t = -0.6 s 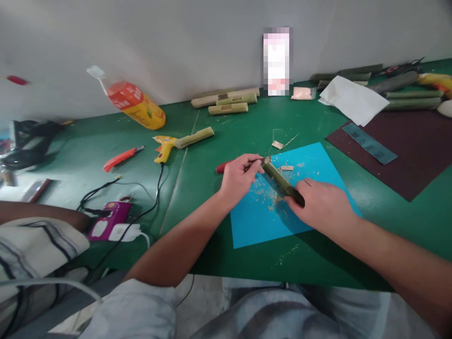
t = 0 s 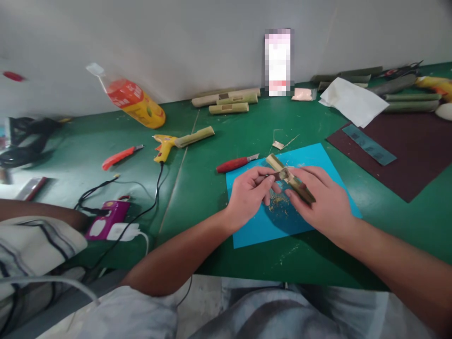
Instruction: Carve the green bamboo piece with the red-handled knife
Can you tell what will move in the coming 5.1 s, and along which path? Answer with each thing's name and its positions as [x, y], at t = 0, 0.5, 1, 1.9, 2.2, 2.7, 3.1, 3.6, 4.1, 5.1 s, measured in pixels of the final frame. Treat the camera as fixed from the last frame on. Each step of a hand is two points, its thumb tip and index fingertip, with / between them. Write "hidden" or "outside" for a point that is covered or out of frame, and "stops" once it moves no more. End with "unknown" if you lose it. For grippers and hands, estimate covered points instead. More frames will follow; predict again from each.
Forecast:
green bamboo piece: [290, 179] [291, 179] [290, 177] [290, 177] [290, 177] [290, 177] [289, 176] [285, 181] [282, 182] [281, 181]
small dark sandpaper piece: [270, 176] [277, 181] [282, 187] [285, 192] [285, 189] [284, 191] [258, 166] [255, 166] [255, 172] [258, 169]
left hand: [278, 178]/[276, 177] [285, 182]/[283, 181] [289, 189]/[286, 188] [290, 192]/[285, 190] [287, 188]/[280, 188] [289, 193]/[283, 192] [265, 169]/[262, 167] [263, 166]/[263, 163] [266, 170]/[265, 168] [269, 167]/[273, 167]
right hand: [289, 189]/[287, 172] [289, 190]/[285, 179] [291, 189]/[288, 189] [291, 193]/[296, 204] [290, 193]/[292, 199] [289, 194]/[291, 199] [298, 186]/[313, 188] [294, 193]/[303, 191] [291, 196]/[297, 196] [292, 196]/[292, 194]

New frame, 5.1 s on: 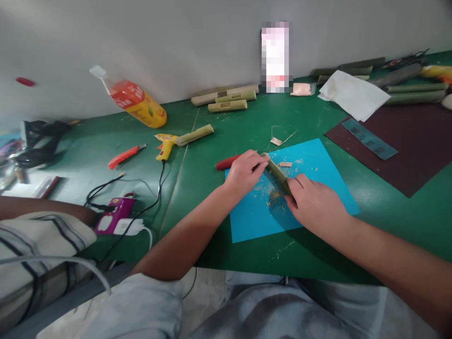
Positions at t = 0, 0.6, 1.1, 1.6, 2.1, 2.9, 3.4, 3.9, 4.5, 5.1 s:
left hand: [267, 164]/[271, 164] [270, 170]/[274, 171] [271, 171]/[273, 174] [271, 172]/[274, 173] [270, 171]/[272, 173] [273, 176]/[274, 178] [268, 172]/[272, 173] [270, 178]/[273, 179] [269, 175]/[274, 173] [271, 178]/[274, 178]

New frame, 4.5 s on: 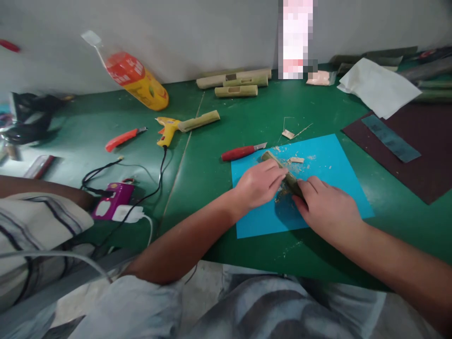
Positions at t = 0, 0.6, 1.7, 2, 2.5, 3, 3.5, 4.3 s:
left hand: [279, 168]/[283, 167] [281, 172]/[283, 172] [279, 169]/[282, 167] [279, 168]/[282, 167] [277, 166]/[279, 168] [275, 164]/[274, 168] [267, 156]/[270, 157] [271, 158]/[271, 163]

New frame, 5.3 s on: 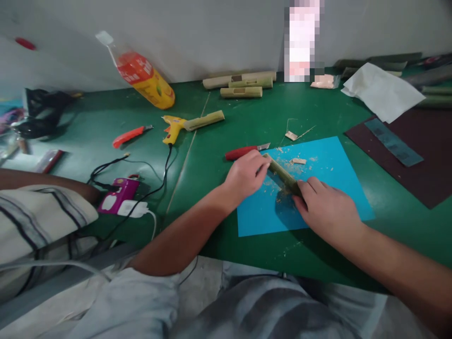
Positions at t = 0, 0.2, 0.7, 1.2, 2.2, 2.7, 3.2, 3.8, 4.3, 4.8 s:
green bamboo piece: [284, 176] [285, 178] [285, 180] [287, 184] [286, 176] [300, 172] [296, 170] [299, 178] stops
small dark sandpaper piece: hidden hidden hidden hidden [253, 163] [257, 161] [262, 167] [263, 180] [263, 182] [266, 178]
left hand: [274, 171]/[276, 172] [276, 171]/[278, 173] [280, 175]/[281, 178] [279, 177]/[280, 178] [263, 158]/[266, 158] [268, 161]/[268, 162] [274, 168]/[275, 165] [275, 182]/[277, 181] stops
right hand: [298, 193]/[301, 190] [298, 193]/[301, 190] [297, 194]/[299, 192] [298, 193]/[300, 192] [306, 191]/[310, 191] [332, 180]/[330, 177] [304, 180]/[305, 166] [301, 183]/[302, 175] stops

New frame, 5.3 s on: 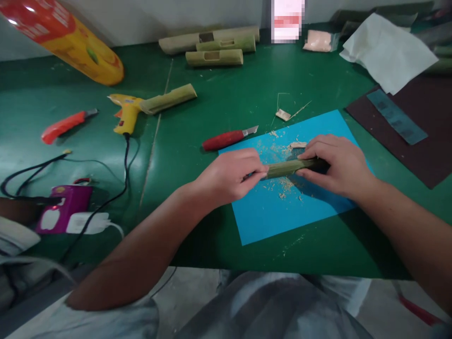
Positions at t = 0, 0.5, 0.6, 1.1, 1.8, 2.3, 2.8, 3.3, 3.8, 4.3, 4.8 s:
small dark sandpaper piece: [251, 175] hidden hidden hidden hidden [253, 176] [268, 171] [260, 176] [259, 166] [258, 169] [255, 173]

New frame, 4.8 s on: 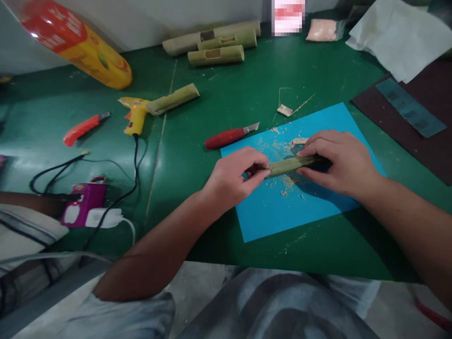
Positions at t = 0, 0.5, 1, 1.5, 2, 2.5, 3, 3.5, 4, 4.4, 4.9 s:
small dark sandpaper piece: [254, 170] [252, 175] [258, 181] hidden hidden hidden hidden hidden hidden hidden hidden
left hand: [267, 171]/[266, 171] [267, 169]/[271, 172] [270, 179]/[271, 172] [268, 178]/[270, 173] [268, 177]/[270, 174] [272, 176]/[269, 177] [276, 175]/[269, 178] [271, 175]/[266, 180] [276, 176]/[270, 178] [276, 173]/[270, 176] [271, 173]/[263, 178]

